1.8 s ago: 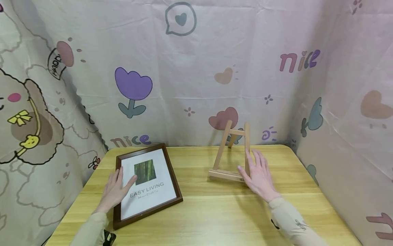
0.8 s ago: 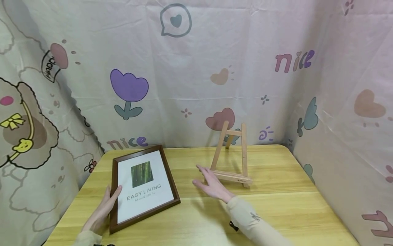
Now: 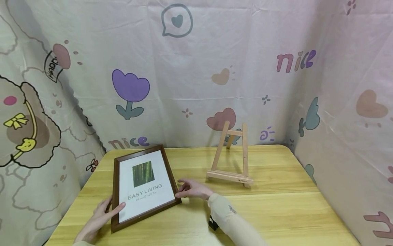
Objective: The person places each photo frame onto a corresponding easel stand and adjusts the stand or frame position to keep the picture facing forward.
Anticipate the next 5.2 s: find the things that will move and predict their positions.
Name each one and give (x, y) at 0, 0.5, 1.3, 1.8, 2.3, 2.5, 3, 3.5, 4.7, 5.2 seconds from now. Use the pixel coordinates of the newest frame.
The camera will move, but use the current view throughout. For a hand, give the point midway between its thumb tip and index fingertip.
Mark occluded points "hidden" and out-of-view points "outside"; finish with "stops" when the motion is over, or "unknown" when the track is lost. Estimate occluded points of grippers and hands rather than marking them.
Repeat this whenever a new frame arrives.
brown wooden photo frame: (144, 185) (145, 186) (145, 185) (145, 186) (145, 181) (144, 179) (143, 178) (143, 176) (144, 166) (144, 163)
left hand: (110, 202) (112, 206) (113, 211) (113, 211) (112, 209) (111, 208) (111, 206) (111, 205) (113, 202) (116, 199)
right hand: (173, 190) (171, 193) (169, 197) (168, 196) (170, 192) (170, 190) (171, 189) (171, 189) (171, 181) (172, 180)

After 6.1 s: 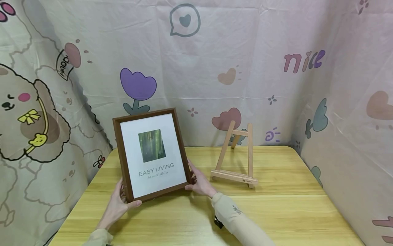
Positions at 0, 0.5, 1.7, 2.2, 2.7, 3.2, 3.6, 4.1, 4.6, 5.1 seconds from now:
brown wooden photo frame: (154, 156) (158, 151) (177, 142) (184, 138) (193, 135) (202, 134) (209, 134) (218, 134) (225, 134) (232, 133)
left hand: (127, 189) (132, 184) (149, 174) (156, 171) (165, 166) (173, 163) (180, 162) (187, 161) (193, 159) (199, 158)
right hand: (181, 174) (186, 171) (204, 167) (212, 165) (221, 164) (228, 164) (236, 165) (243, 165) (249, 165) (255, 165)

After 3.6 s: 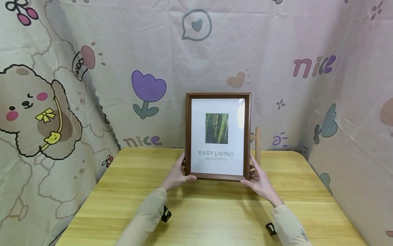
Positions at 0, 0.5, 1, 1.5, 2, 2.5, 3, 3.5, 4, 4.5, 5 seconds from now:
brown wooden photo frame: (217, 137) (226, 137) (233, 137) (240, 136) (246, 138) (248, 139) stops
left hand: (188, 164) (195, 163) (201, 161) (207, 160) (211, 160) (214, 159) (215, 160) (215, 161) (216, 165) stops
right hand: (243, 169) (251, 169) (257, 169) (263, 169) (268, 171) (267, 173) (266, 173) stops

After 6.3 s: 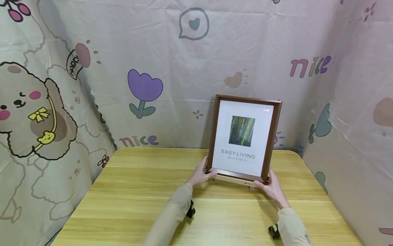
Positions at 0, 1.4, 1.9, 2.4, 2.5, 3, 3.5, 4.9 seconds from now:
brown wooden photo frame: (243, 139) (234, 139) (231, 139) (228, 139) (227, 139) (224, 138) (221, 138) (213, 137)
small light wooden easel: (234, 181) (227, 181) (225, 181) (223, 181) (222, 181) (220, 180) (218, 180) (211, 179)
left hand: (208, 165) (202, 167) (200, 168) (196, 167) (196, 167) (193, 167) (190, 168) (183, 168)
right hand: (258, 174) (251, 173) (249, 173) (246, 171) (246, 171) (242, 170) (240, 170) (232, 168)

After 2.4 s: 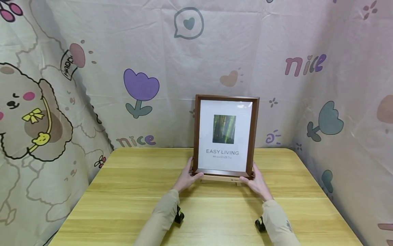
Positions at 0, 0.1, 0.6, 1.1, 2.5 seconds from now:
brown wooden photo frame: (225, 137) (224, 137) (221, 137) (218, 136) (209, 136)
small light wooden easel: (220, 179) (220, 179) (217, 178) (215, 178) (208, 178)
left hand: (193, 166) (193, 166) (190, 166) (188, 166) (180, 167)
right hand: (243, 169) (242, 169) (239, 168) (237, 168) (229, 166)

